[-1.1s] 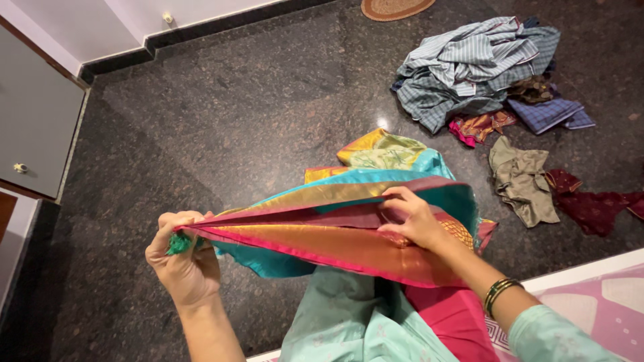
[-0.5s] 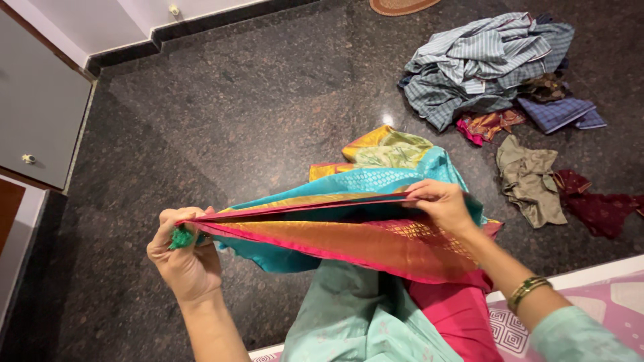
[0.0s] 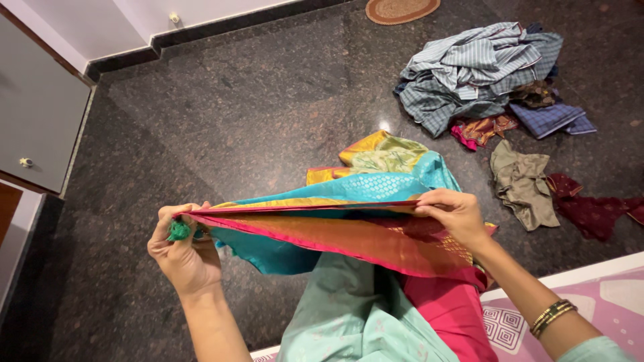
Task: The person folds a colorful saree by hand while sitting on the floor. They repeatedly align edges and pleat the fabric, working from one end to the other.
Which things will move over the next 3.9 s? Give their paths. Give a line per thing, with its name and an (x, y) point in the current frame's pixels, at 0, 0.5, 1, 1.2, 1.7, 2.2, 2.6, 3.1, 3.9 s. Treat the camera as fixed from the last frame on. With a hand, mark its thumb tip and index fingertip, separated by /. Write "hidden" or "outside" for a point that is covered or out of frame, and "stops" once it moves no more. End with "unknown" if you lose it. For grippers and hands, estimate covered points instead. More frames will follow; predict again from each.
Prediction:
left hand: (193, 215)/(188, 211) (188, 214)/(183, 210) (185, 214)/(181, 211) (184, 207)/(181, 201) (189, 198)/(185, 193) (188, 204)/(184, 198) (190, 205)/(185, 201) (189, 206)/(184, 201) (190, 209)/(186, 205)
right hand: (421, 210)/(420, 205) (444, 216)/(445, 211) (448, 201)/(445, 196) (445, 217)/(439, 212) (404, 274)/(411, 260) (423, 242)/(427, 240) (425, 229)/(433, 226) (423, 228)/(416, 221) (422, 243)/(424, 239)

